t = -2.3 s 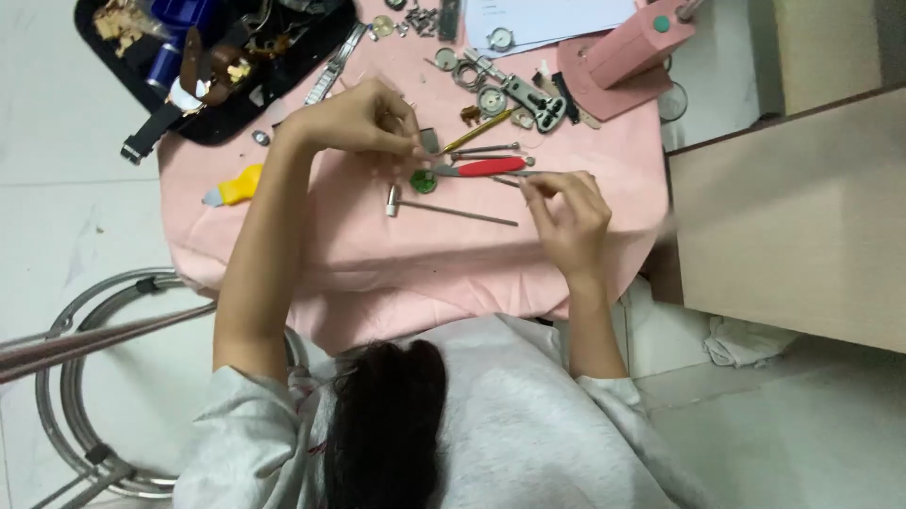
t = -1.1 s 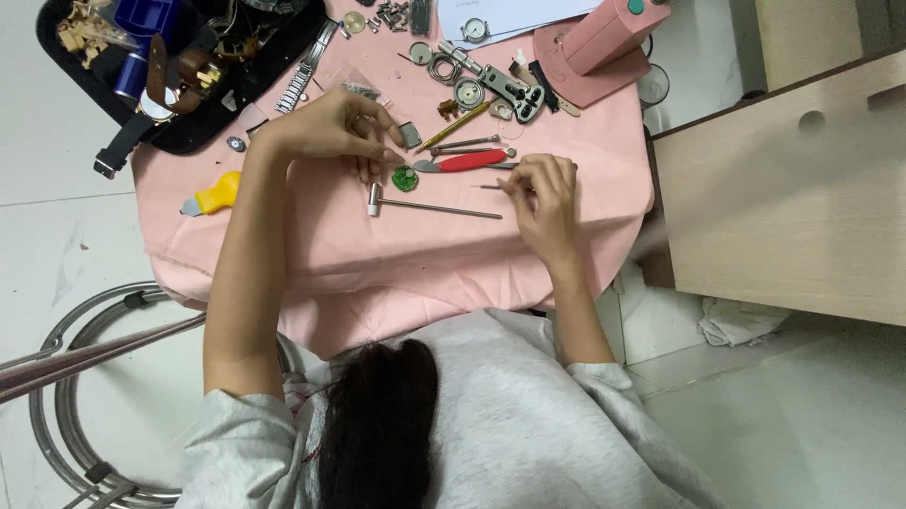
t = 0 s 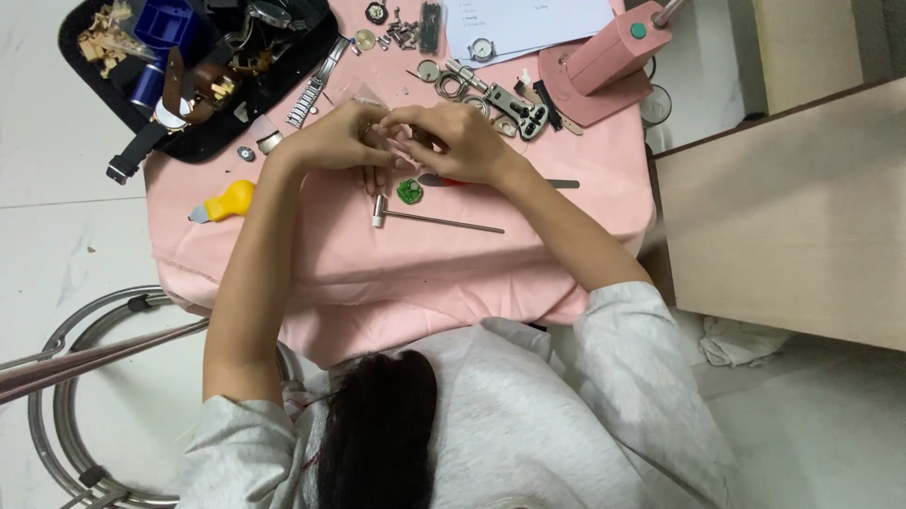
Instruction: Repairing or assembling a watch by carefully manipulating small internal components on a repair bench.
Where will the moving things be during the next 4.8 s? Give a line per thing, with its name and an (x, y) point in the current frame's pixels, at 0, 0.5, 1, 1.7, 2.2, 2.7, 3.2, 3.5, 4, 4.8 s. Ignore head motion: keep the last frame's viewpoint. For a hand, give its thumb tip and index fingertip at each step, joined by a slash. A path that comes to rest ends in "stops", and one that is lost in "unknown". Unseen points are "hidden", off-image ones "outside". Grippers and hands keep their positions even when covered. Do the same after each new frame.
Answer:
left hand: (401, 166)/(407, 148) (389, 158)/(402, 134) (397, 169)/(402, 137) (399, 171)/(410, 143) (397, 158)/(414, 140) (409, 168)/(406, 161) (409, 165)/(400, 169) (408, 171)/(407, 167) (405, 166)/(403, 167) (407, 163)/(397, 166)
right hand: (397, 140)/(385, 122) (388, 160)/(376, 137) (387, 160)/(374, 136) (400, 145)/(378, 105) (392, 149)/(376, 118) (397, 147)/(383, 133) (392, 155)/(394, 144) (397, 155)/(410, 146) (397, 149)/(405, 143) (396, 151)/(401, 141)

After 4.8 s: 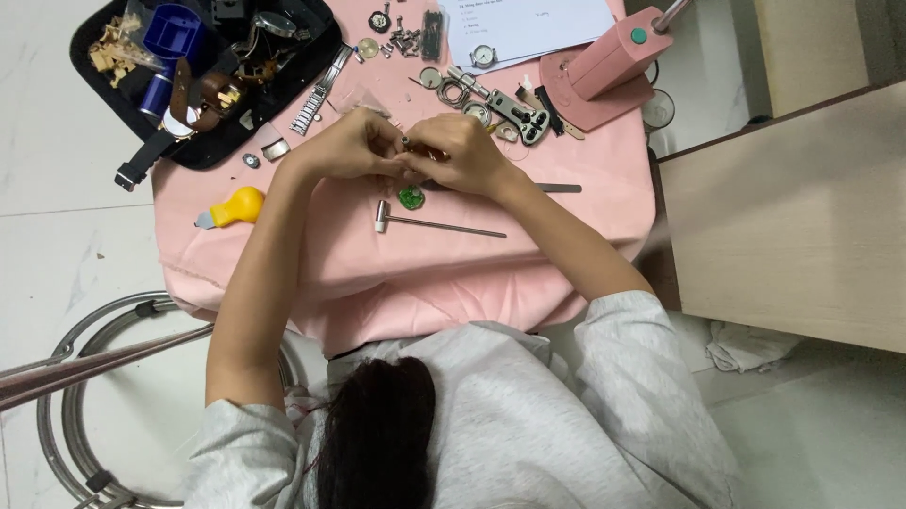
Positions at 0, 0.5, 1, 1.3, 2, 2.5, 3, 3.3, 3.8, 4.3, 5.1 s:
right hand: (397, 156)/(402, 146) (389, 160)/(395, 150) (399, 161)/(406, 153) (398, 159)/(409, 152) (392, 160)/(401, 149) (399, 151)/(383, 122) (399, 152)/(380, 108) (396, 156)/(376, 113) (398, 155)/(376, 116) stops

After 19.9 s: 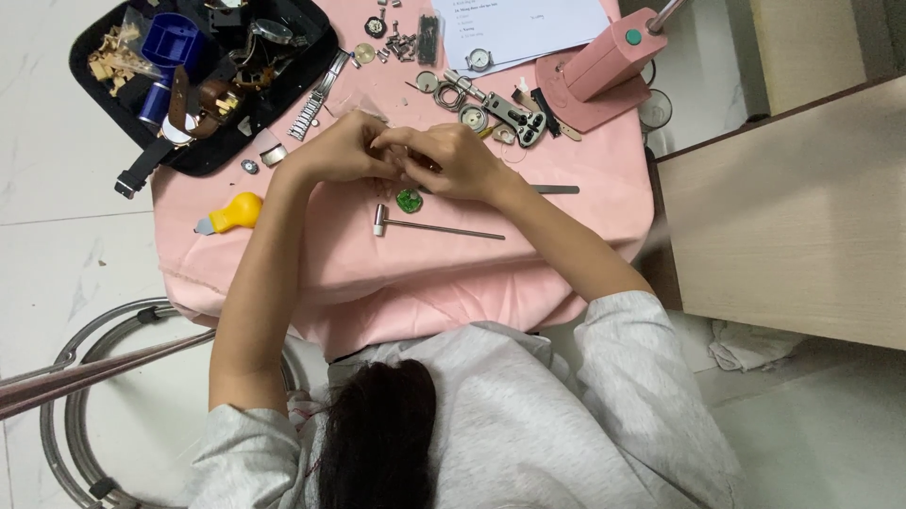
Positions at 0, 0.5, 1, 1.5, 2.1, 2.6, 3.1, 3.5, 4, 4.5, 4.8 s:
small precision screwdriver: (396, 156) (396, 156) (396, 156) (396, 155) (404, 152) (407, 151) (415, 136) stops
left hand: (399, 178)/(397, 171) (398, 176)/(396, 171) (400, 176)/(395, 172) (394, 176)/(399, 171) (399, 171)/(395, 167) (400, 171)/(399, 167) (400, 165)/(414, 139) stops
right hand: (403, 159)/(378, 136) (402, 161)/(377, 138) (404, 162)/(377, 138) (402, 159)/(379, 137) (407, 143)/(387, 130) (412, 142)/(390, 129) (419, 129)/(397, 111) (418, 131)/(395, 109) stops

